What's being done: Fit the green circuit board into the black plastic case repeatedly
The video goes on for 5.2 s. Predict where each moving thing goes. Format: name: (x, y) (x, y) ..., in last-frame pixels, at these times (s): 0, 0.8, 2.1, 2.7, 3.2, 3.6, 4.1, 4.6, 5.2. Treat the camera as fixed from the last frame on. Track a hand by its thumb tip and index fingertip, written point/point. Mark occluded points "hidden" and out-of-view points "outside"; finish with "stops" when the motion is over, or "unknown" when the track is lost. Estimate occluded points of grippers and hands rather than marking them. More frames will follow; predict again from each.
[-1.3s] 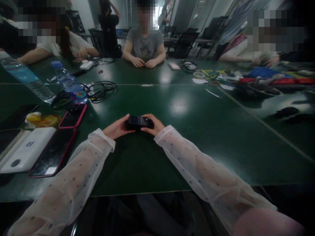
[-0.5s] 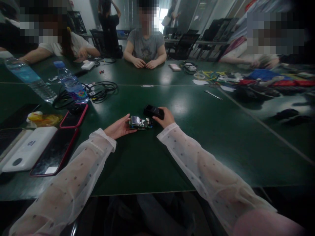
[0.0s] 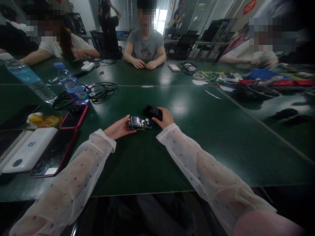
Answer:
black plastic case: (153, 113) (153, 113) (141, 124) (142, 124) (142, 124) (150, 111) (154, 113) stops
green circuit board: (140, 123) (140, 123) hidden hidden hidden (140, 123) (140, 124) (140, 123) (131, 117)
left hand: (130, 116)/(135, 119) (131, 117)/(135, 118) (133, 122)/(136, 118) (133, 122)/(136, 118) (131, 116)/(135, 118) (129, 114)/(135, 120) (129, 114)/(137, 119) (127, 112)/(137, 119) (130, 126)/(129, 116)
right hand: (154, 118)/(157, 109) (153, 118)/(157, 109) (144, 132)/(143, 120) (144, 132)/(142, 120) (143, 131)/(143, 119) (151, 118)/(154, 108) (154, 119)/(156, 109) stops

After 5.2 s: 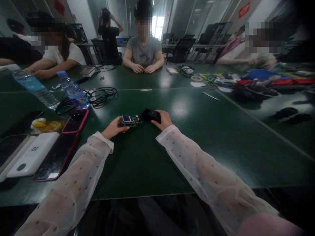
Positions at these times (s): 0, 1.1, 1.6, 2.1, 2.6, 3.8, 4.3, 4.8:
black plastic case: (151, 116) (151, 116) (142, 114) (136, 126) (136, 127) (137, 127) (138, 123) (154, 111)
green circuit board: (130, 121) (134, 126) (134, 126) hidden hidden hidden hidden (134, 126)
right hand: (152, 121)/(155, 111) (153, 121)/(154, 109) (146, 123)/(147, 110) (141, 133)/(138, 123) (142, 133)/(139, 122) (142, 134)/(138, 121) (142, 128)/(140, 117) (157, 116)/(158, 107)

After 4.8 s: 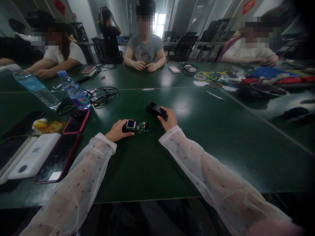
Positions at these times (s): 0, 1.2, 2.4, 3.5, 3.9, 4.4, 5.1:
black plastic case: (157, 111) (156, 113) (139, 127) stops
right hand: (159, 116)/(160, 107) (159, 119)/(159, 109) (144, 134)/(141, 122) stops

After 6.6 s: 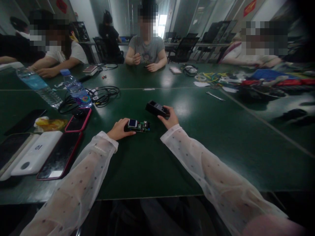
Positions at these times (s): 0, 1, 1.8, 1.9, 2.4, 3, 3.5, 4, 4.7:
black plastic case: (158, 110) (157, 112) (141, 127) (141, 126) (141, 126) (150, 110) (155, 114) (155, 114) (148, 115)
right hand: (158, 117)/(163, 107) (158, 118)/(161, 108) (146, 134)/(145, 121) (146, 134)/(145, 121) (146, 134)/(145, 121) (152, 120)/(157, 108) (158, 120)/(160, 108) (158, 120)/(161, 108) (152, 122)/(153, 109)

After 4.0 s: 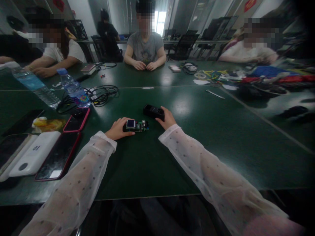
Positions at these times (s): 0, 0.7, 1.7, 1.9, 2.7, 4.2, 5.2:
black plastic case: (154, 113) (146, 114) (138, 125) stops
right hand: (157, 119)/(160, 106) (151, 121)/(152, 108) (145, 131)/(141, 118) stops

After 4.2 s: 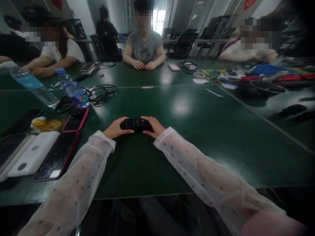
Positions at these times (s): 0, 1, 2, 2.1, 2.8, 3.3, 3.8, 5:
black plastic case: (137, 125) (137, 125) (155, 108) (157, 109) (156, 111) (156, 111) (155, 111) (140, 118)
right hand: (145, 131)/(141, 117) (144, 131)/(140, 117) (156, 115)/(161, 104) (158, 115)/(162, 105) (158, 118)/(161, 107) (158, 118)/(161, 107) (157, 118)/(159, 107) (145, 125)/(146, 111)

